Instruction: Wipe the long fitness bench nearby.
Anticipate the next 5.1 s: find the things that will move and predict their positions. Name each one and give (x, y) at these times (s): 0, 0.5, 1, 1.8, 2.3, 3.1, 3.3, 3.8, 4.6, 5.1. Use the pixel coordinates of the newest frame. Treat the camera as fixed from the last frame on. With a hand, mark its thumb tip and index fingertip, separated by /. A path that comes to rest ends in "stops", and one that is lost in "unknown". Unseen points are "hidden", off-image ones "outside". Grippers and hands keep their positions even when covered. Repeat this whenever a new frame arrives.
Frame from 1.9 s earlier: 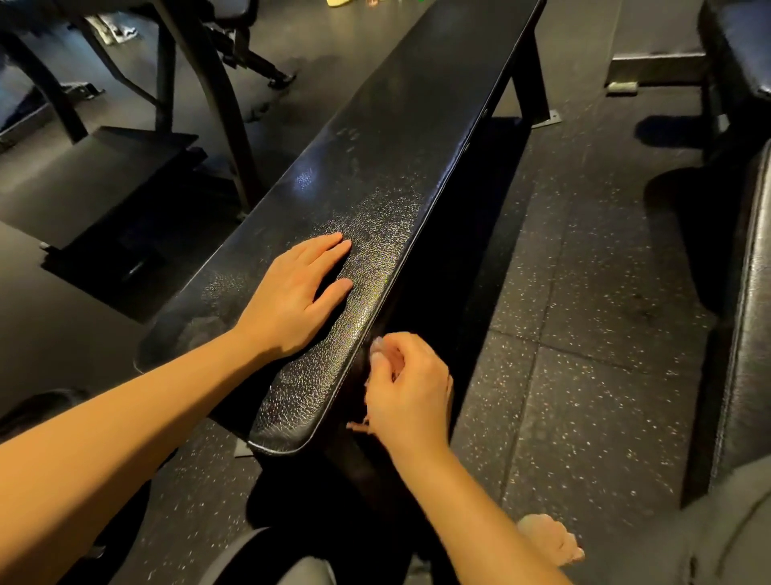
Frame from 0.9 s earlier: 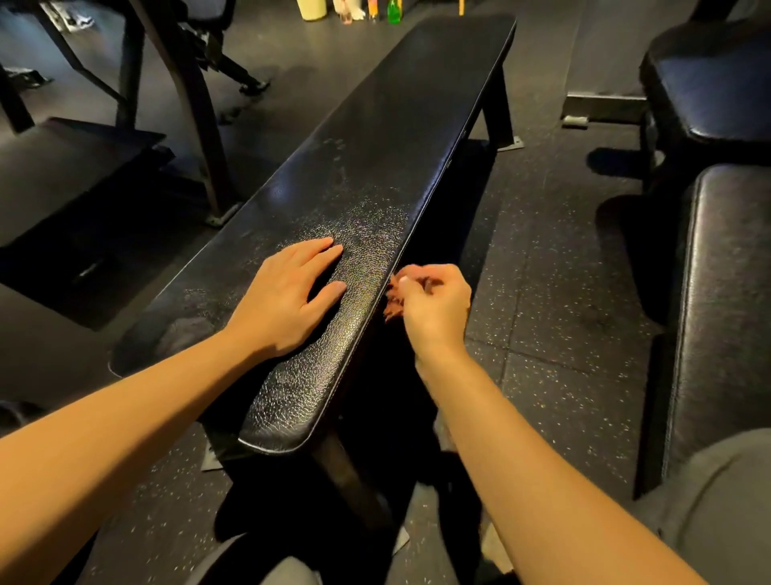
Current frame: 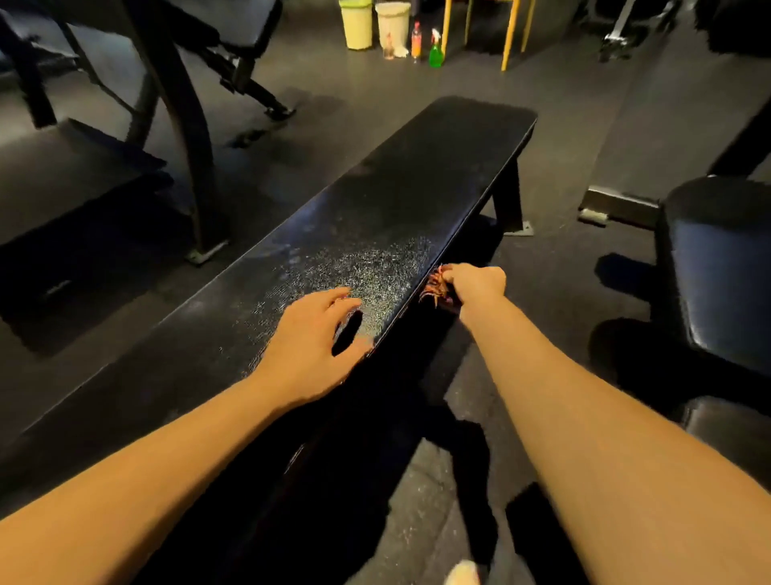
reddish-brown cleaning cloth: (438, 287) (415, 306) (427, 304) (445, 270) (422, 305) (456, 253) (421, 300) (428, 291) (481, 248) (492, 223)
left hand: (366, 339)/(355, 306) (383, 319)/(374, 287) (378, 317)/(375, 283) (384, 314)/(377, 278) (382, 314)/(376, 278) (384, 312)/(378, 277) (382, 314)/(377, 277) (383, 312)/(378, 277) (451, 230)/(444, 214) (458, 217)/(448, 202)
right hand: (448, 276)/(451, 277) (410, 305)/(416, 295) (416, 308)/(425, 304) (443, 272)/(441, 268) (415, 304)/(415, 303) (455, 253)/(458, 252) (417, 309)/(419, 310) (425, 298)/(429, 295) (491, 242)/(483, 233) (499, 219)/(498, 213)

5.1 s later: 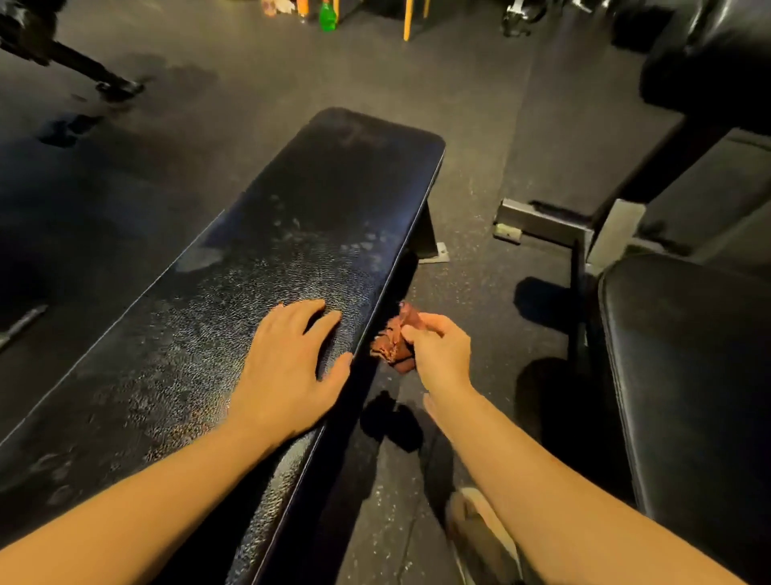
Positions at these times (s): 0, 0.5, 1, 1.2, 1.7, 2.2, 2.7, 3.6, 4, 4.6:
reddish-brown cleaning cloth: (396, 340) (399, 286) (385, 327) (401, 268) (395, 274) (375, 362) (374, 344) (414, 236) (401, 278) (415, 240)
left hand: (346, 357)/(334, 319) (345, 352)/(335, 315) (367, 314)/(340, 277) (370, 316)/(342, 275) (366, 314)/(342, 276) (365, 315)/(342, 276) (365, 315)/(343, 275) (386, 290)/(357, 255) (395, 249)/(379, 219) (394, 249)/(379, 219)
right hand: (405, 335)/(404, 325) (403, 277)/(404, 275) (390, 307)/(390, 306) (415, 258)/(410, 259) (404, 265)/(404, 267) (379, 333)/(382, 334) (384, 316)/(380, 316) (424, 225)/(427, 222) (408, 259)/(406, 257) (428, 223)/(421, 223)

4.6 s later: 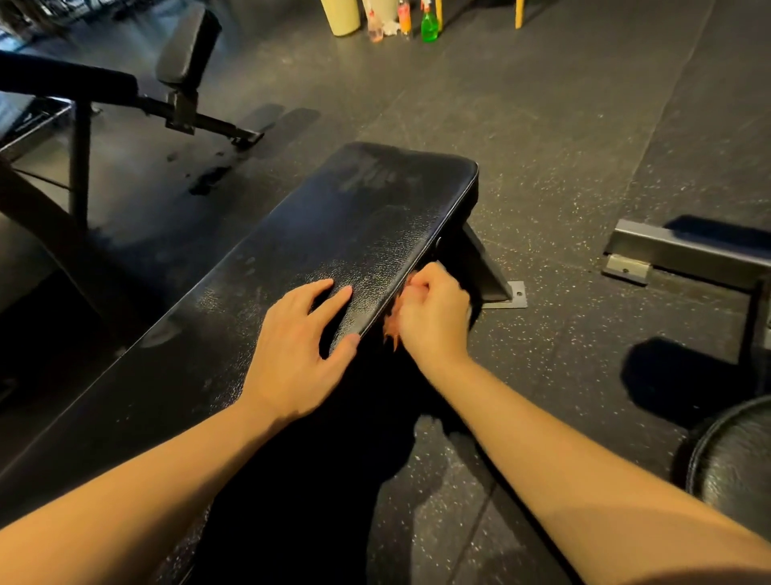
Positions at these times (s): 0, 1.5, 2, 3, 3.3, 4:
reddish-brown cleaning cloth: (396, 314) (444, 247) (406, 321) (438, 278) (461, 216) (469, 221)
right hand: (418, 290)/(407, 290) (470, 232)/(454, 228) (416, 292)/(410, 295) (462, 265)/(441, 251) (469, 211)/(468, 194) (474, 218)/(476, 205)

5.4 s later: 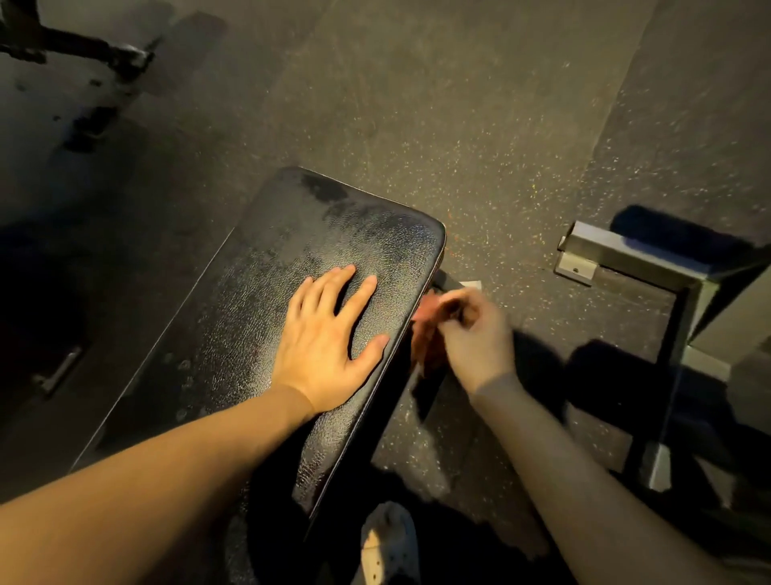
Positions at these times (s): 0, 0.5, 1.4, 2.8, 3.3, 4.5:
reddish-brown cleaning cloth: (428, 328) (437, 213) hidden hidden outside outside
right hand: (446, 330)/(432, 311) (457, 228)/(439, 201) unknown

